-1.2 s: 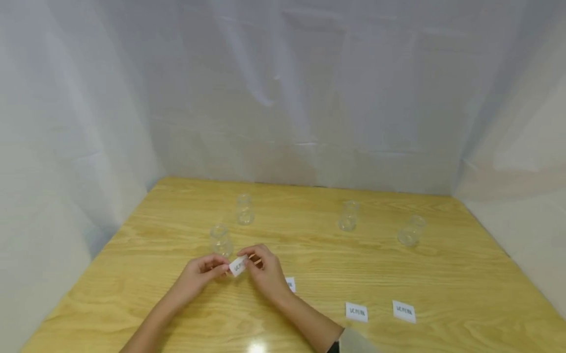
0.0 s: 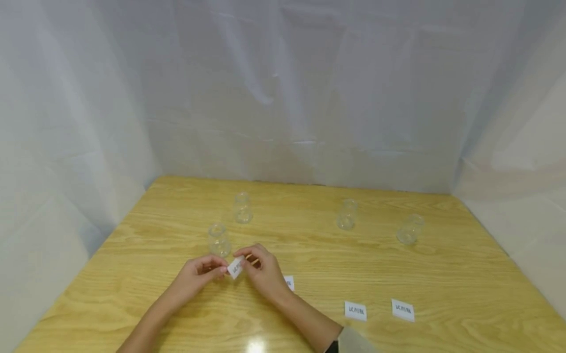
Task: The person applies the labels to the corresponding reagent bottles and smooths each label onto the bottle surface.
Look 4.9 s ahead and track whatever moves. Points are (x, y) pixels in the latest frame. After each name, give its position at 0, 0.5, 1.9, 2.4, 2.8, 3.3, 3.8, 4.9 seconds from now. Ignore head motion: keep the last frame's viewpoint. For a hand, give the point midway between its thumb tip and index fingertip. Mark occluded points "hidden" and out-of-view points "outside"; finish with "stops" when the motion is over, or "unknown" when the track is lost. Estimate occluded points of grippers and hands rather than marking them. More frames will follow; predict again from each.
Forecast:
white label backing paper: hidden hidden (223, 267) (217, 265) (211, 264) (193, 262) (190, 267) (189, 271)
left hand: (223, 265) (222, 264) (217, 263) (207, 258) (200, 256) (183, 252) (179, 259) (180, 257)

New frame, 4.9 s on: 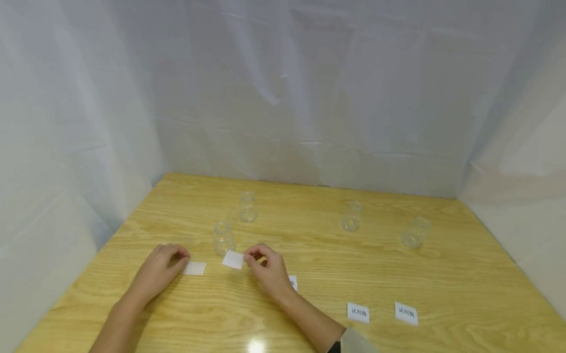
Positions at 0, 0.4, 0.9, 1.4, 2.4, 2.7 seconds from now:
left hand: (185, 254) (204, 246) (237, 262) (233, 263) (223, 257) (218, 254)

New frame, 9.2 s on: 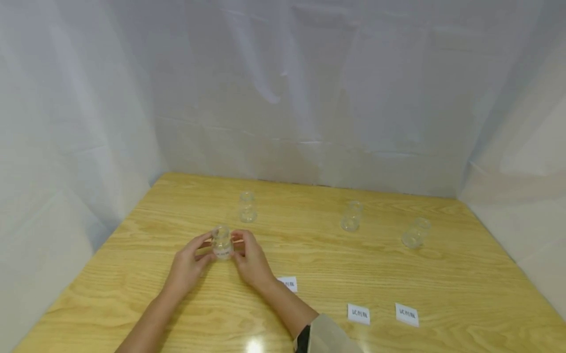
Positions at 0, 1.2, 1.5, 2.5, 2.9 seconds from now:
right hand: (226, 240) (226, 240) (222, 242) (227, 242) (236, 234)

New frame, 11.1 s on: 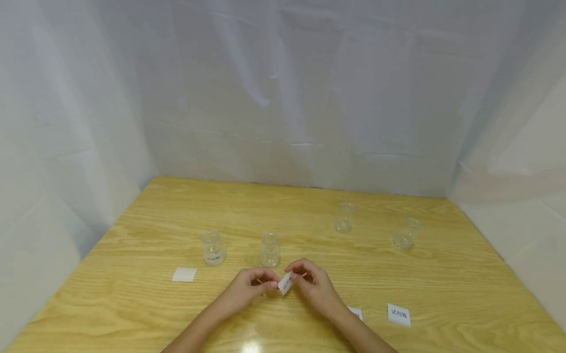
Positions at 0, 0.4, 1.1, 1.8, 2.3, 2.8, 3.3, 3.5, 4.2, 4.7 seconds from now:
white printed label: (285, 283) (285, 284) (281, 283) (282, 282) (281, 274) stops
white label backing paper: hidden hidden hidden hidden (273, 279) (266, 275) (252, 283) (252, 287) stops
left hand: (272, 279) (273, 280) (272, 280) (270, 278) (262, 272) (253, 265) (243, 273) (239, 277) (238, 279) (247, 268)

